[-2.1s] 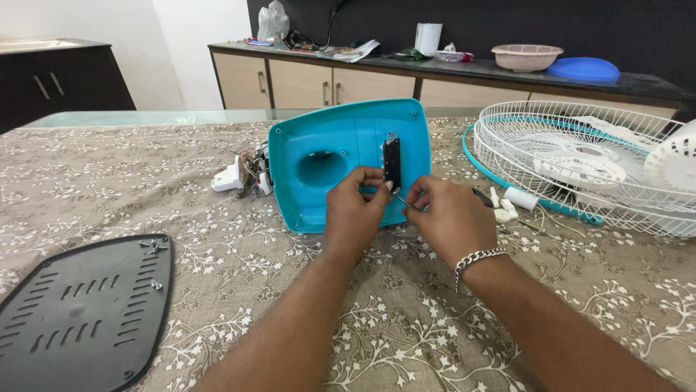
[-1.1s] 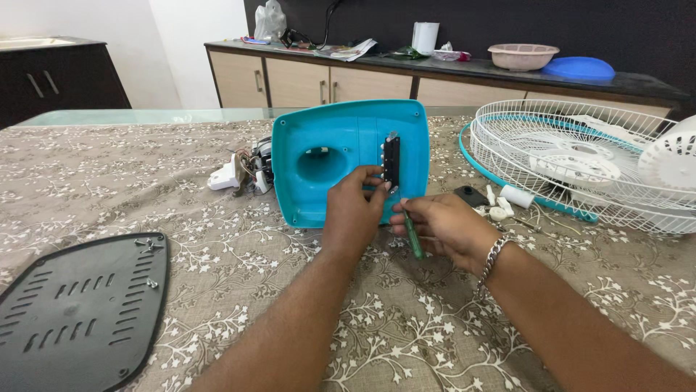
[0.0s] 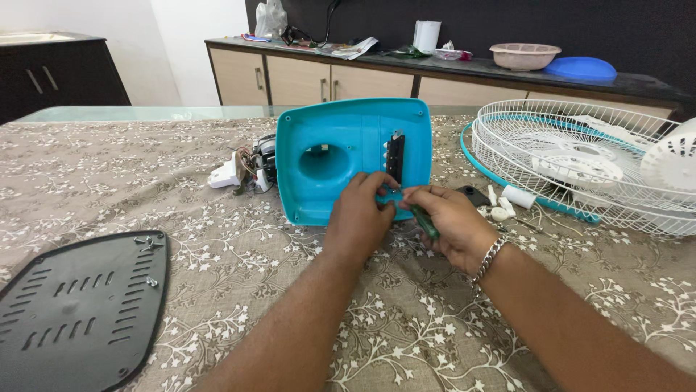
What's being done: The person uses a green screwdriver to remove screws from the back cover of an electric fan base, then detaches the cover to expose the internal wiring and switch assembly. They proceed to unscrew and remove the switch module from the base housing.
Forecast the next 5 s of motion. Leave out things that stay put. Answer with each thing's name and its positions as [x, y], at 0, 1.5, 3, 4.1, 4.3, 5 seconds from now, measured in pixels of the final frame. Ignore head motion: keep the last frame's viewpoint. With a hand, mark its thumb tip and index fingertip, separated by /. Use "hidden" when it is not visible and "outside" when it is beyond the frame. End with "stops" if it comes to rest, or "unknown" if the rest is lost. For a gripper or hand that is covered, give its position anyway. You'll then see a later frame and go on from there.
green-handled screwdriver: [420, 217] [431, 190] [422, 191] [420, 192] [421, 193] [423, 188]
left hand: [391, 206]/[392, 187] [397, 200]/[399, 188] [396, 195]/[396, 190] [397, 202]/[396, 189] [398, 200]/[395, 191] [301, 204]/[295, 197]

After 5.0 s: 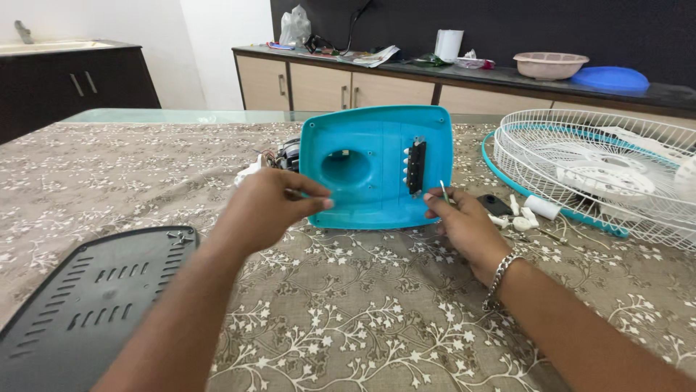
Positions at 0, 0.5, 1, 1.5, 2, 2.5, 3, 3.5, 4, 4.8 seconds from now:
green-handled screwdriver: [446, 196] [436, 179] [435, 184] [446, 166] [436, 160] [440, 163] [438, 160] [434, 159] [436, 211] [451, 187]
black switch module with white buttons: [415, 167] [415, 167] [415, 167] [413, 166] [420, 168] [421, 169] [419, 168] [403, 162] [404, 180] [399, 187]
left hand: [325, 207]/[319, 200] [173, 291]/[172, 279] [178, 264]/[174, 242] [296, 155]/[284, 141] [350, 180]/[294, 137] [342, 184]/[302, 137] [342, 183]/[300, 137] [333, 169]/[305, 127] [399, 208]/[385, 168] [396, 208]/[388, 182]
right hand: [428, 198]/[426, 198] [419, 183]/[420, 191] [421, 190]/[420, 201] [404, 179]/[435, 161] [405, 181]/[433, 158] [407, 178]/[433, 159] [404, 179]/[430, 156] [407, 159]/[403, 159] [413, 170]/[414, 165] [429, 181]/[423, 179]

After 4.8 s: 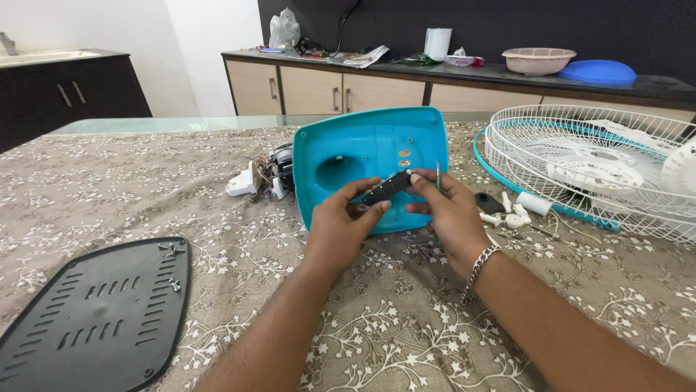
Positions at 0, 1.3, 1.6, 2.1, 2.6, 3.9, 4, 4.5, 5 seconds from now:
green-handled screwdriver: [439, 185] [522, 269] stops
teal fan base with motor: [371, 170] [371, 170] [371, 170] [371, 170] [369, 172] [377, 159] stops
black switch module with white buttons: [387, 187] [387, 177] [419, 205] [550, 203] [557, 245] [551, 250] stops
white cylindrical capacitor with wires: hidden [479, 238] [479, 238] [479, 238] [479, 238] [409, 217] [388, 182] [396, 214] [398, 216]
left hand: [385, 208]/[376, 182] [388, 196]/[376, 178] [421, 222]/[414, 186] [343, 184]/[320, 165] [325, 190]/[299, 157] [356, 198]/[324, 159] [368, 192]/[347, 168] [353, 195]/[358, 192] [350, 198]/[359, 203]
right hand: [417, 180]/[411, 178] [481, 215]/[488, 208] [440, 194]/[440, 185] [543, 191]/[547, 183] [533, 251]/[536, 222] [395, 172]/[386, 188] [388, 179]/[379, 190] [367, 207]/[370, 199] [374, 207]/[367, 208]

